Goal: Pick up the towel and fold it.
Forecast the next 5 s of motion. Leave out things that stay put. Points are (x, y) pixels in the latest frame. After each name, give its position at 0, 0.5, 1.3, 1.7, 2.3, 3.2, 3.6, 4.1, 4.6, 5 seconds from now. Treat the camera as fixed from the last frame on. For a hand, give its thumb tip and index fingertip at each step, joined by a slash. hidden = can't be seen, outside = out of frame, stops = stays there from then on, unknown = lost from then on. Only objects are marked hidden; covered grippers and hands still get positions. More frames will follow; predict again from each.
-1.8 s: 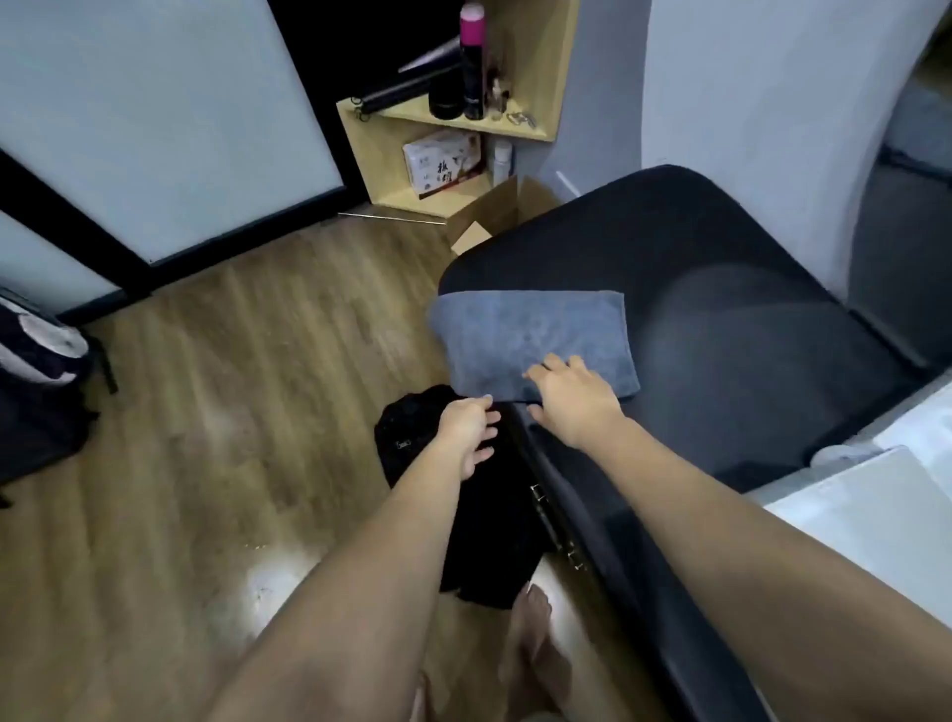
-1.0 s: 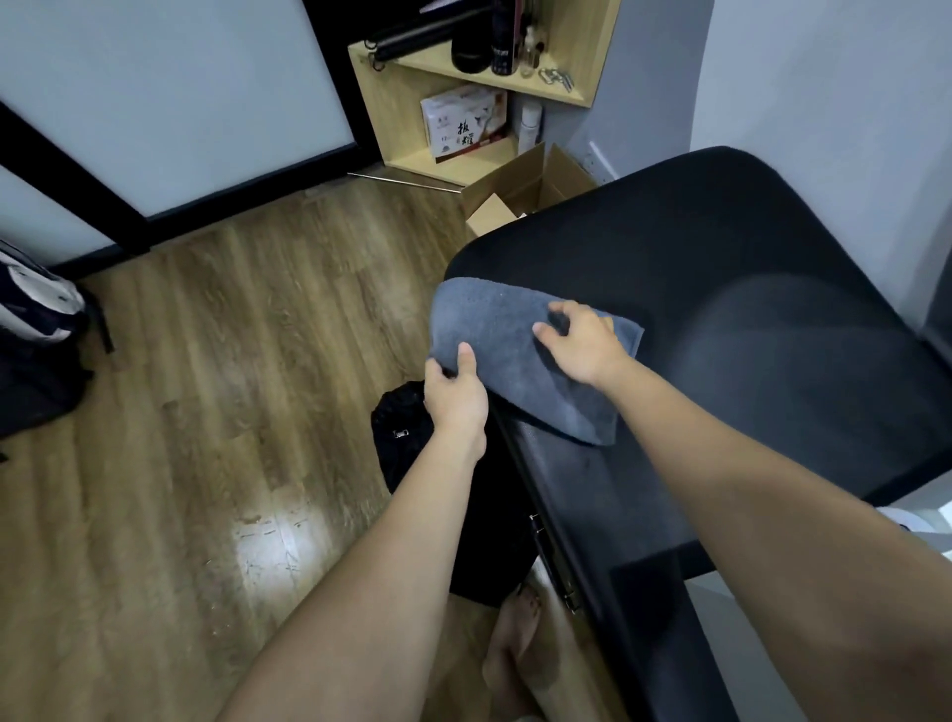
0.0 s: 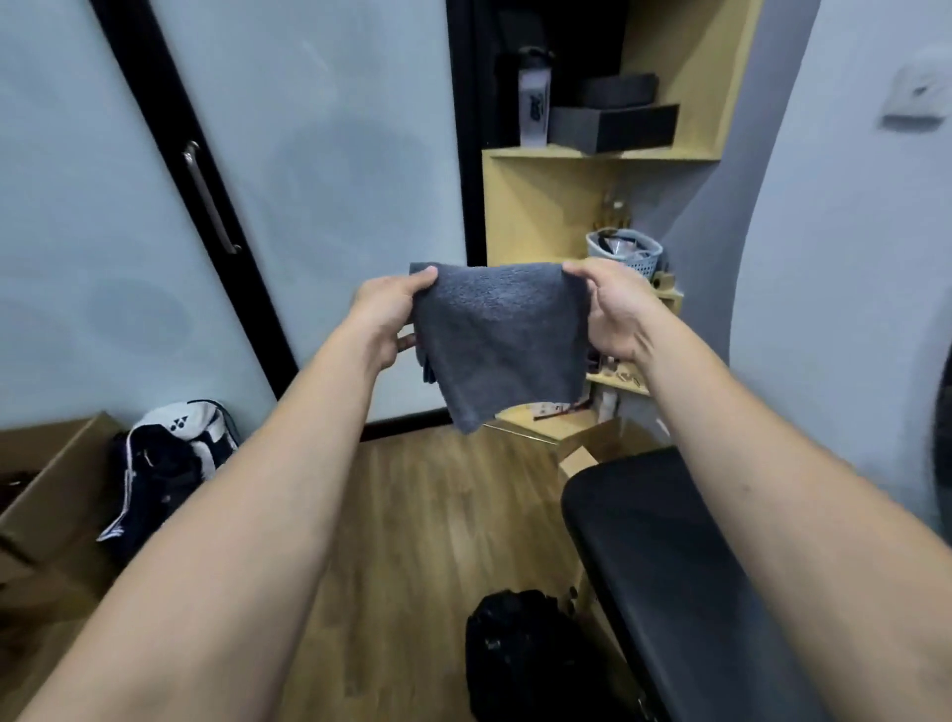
blue-gray towel: (501, 339) (441, 339) (417, 250) (449, 288) (482, 370) (451, 300) (357, 305) (412, 411) (416, 543) outside
left hand: (439, 273)/(436, 282) (366, 288)/(359, 271) (310, 182)/(274, 138) (330, 227)/(333, 185) (480, 308)/(467, 294) (347, 241)/(343, 230) (321, 155)/(298, 99) (414, 394)/(437, 323) (427, 481)/(448, 529) (314, 681)/(381, 681)
right hand: (558, 268)/(555, 269) (485, 261)/(475, 207) (499, 180)/(512, 102) (506, 181)/(507, 125) (475, 263)/(467, 227) (487, 173)/(478, 183) (379, 269)/(311, 316) (440, 343)/(356, 329) (455, 446)/(375, 488) outside/(328, 706)

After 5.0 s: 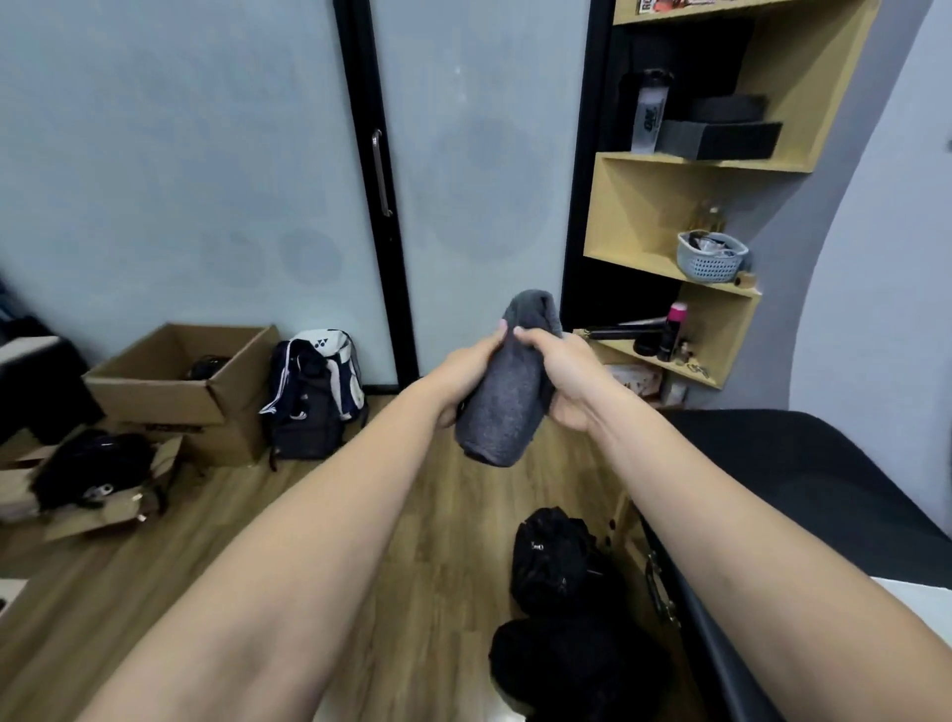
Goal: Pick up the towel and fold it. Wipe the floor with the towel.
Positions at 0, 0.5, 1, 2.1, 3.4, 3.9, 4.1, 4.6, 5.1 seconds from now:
blue-gray towel: (510, 383) (359, 418) (153, 564) (199, 662) outside outside outside outside outside
left hand: (506, 324)/(518, 363) (307, 387)/(322, 392) (98, 525)/(112, 513) (161, 640)/(161, 610) outside outside/(223, 709) outside/(214, 714) outside/(222, 714) outside/(225, 718)
right hand: (510, 330)/(507, 339) (381, 335)/(380, 358) (185, 502)/(192, 512) (226, 612)/(227, 611) outside outside outside outside/(324, 713) outside

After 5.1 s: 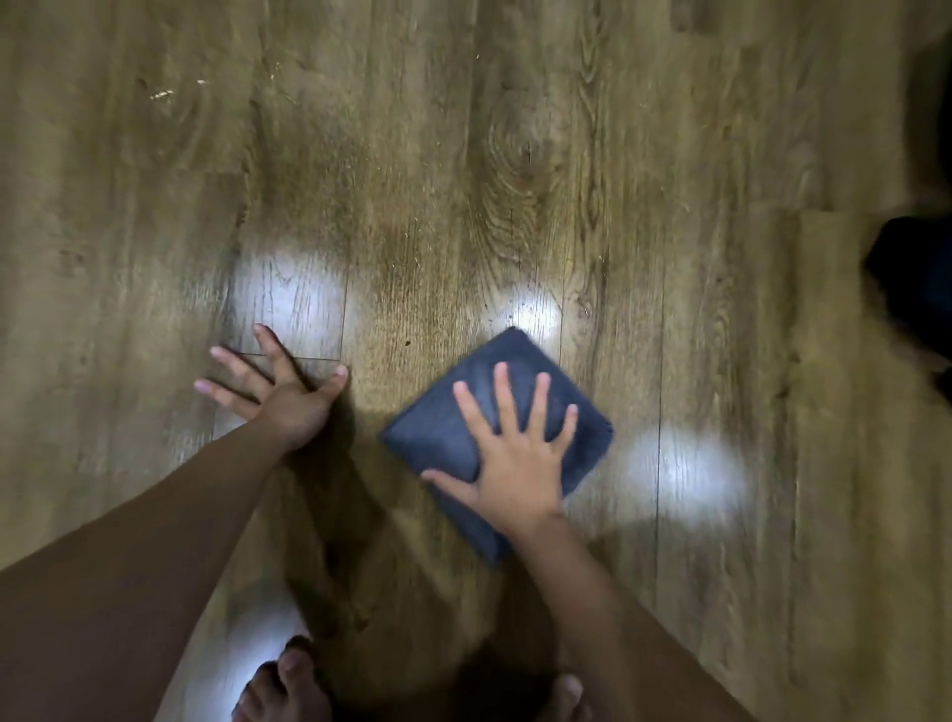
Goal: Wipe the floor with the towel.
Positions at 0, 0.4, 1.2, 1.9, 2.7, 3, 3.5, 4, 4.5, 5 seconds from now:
blue-gray towel: (498, 439) (644, 307) (558, 409) (343, 421) (443, 320) (338, 465) (458, 311) (334, 443) (327, 369) (217, 460)
left hand: (353, 367)/(270, 330) (352, 365)/(265, 329) (332, 302)/(255, 272) (118, 321)/(195, 309) (244, 312)/(216, 313) (273, 337)/(200, 307) (228, 338)/(207, 309) (191, 397)/(183, 355) (116, 548)/(49, 503) outside
right hand: (430, 466)/(469, 383) (604, 261)/(649, 245) (506, 419)/(514, 368) (284, 466)/(283, 412) (380, 342)/(388, 297) (304, 534)/(287, 480) (391, 317)/(408, 278) (297, 514)/(285, 436) (274, 399)/(276, 352) (190, 527)/(175, 479)

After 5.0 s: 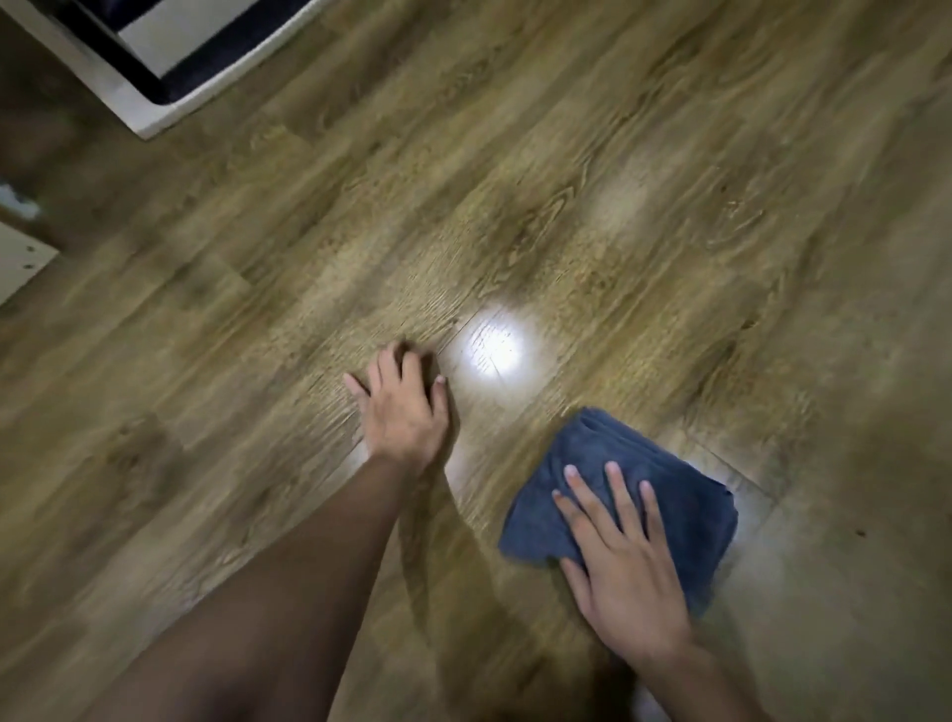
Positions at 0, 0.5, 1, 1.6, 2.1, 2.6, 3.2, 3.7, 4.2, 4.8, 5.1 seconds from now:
blue-gray towel: (622, 512) (567, 353) (573, 317) outside (733, 551) outside (885, 497) outside outside (812, 587) outside
left hand: (436, 378)/(421, 361) (428, 322)/(420, 309) (431, 329)/(416, 314) (436, 326)/(412, 314) (740, 400)/(747, 384) (743, 402)/(750, 382) (745, 399)/(753, 381) (747, 400)/(754, 382) (746, 401)/(756, 382) (748, 402)/(748, 374) (790, 433)/(803, 404)
right hand: (567, 554)/(564, 497) (508, 367)/(520, 322) (526, 333)/(536, 291) (943, 567)/outside (668, 567)/(683, 513) outside (822, 506)/(832, 462) outside outside (737, 589)/(763, 539) outside

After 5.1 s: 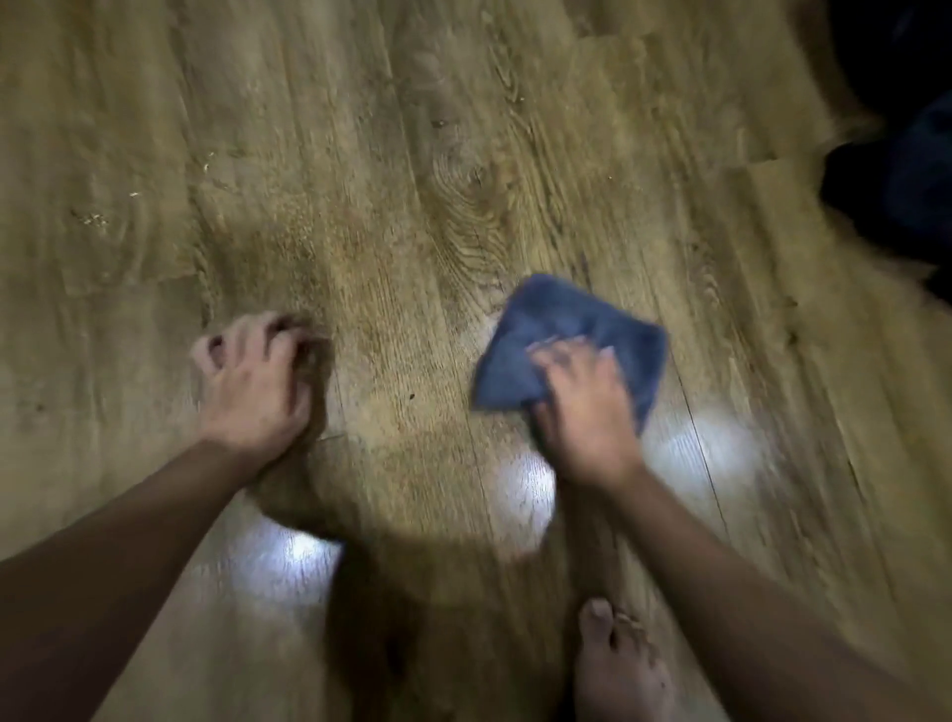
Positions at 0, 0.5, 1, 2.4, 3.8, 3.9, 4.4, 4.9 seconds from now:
blue-gray towel: (571, 363) (547, 442) (671, 284) (608, 262) (687, 150) (686, 144) (576, 228) (644, 25)
left hand: (303, 379)/(298, 344) (495, 311)/(501, 287) (515, 294)/(515, 270) (509, 298)/(505, 285) (507, 141)/(509, 125) (516, 125)/(519, 114) (505, 155)/(511, 146) (510, 155)/(508, 155)
right hand: (543, 401)/(540, 351) (517, 499)/(505, 445) (642, 311)/(642, 269) (561, 297)/(562, 268) (650, 149)/(676, 126) (645, 143)/(669, 124) (562, 257)/(548, 232) (602, 19)/(620, 11)

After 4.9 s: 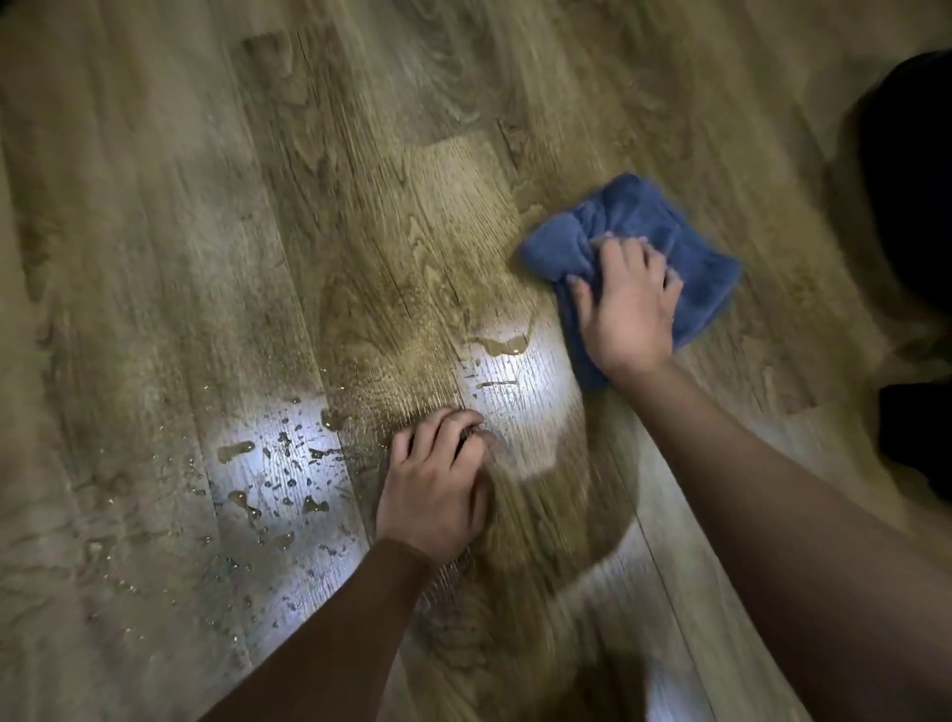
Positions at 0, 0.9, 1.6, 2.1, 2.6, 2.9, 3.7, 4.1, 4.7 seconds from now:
blue-gray towel: (631, 275) (560, 277) (701, 370) (514, 364) (701, 325) (574, 259) (679, 218) (437, 308) (652, 337)
left hand: (479, 469)/(478, 449) (475, 467)/(469, 456) (476, 470)/(466, 461) (476, 473)/(466, 459) (480, 471)/(465, 465) (479, 478)/(468, 460) (482, 475)/(471, 448) (482, 477)/(473, 449) (460, 460)/(461, 420)
right hand: (575, 274)/(597, 250) (506, 271)/(523, 240) (653, 371)/(683, 327) (486, 412)/(482, 368) (637, 331)/(674, 276) (506, 268)/(535, 221) (617, 219)/(644, 187) (407, 361)/(389, 309) (587, 344)/(611, 309)

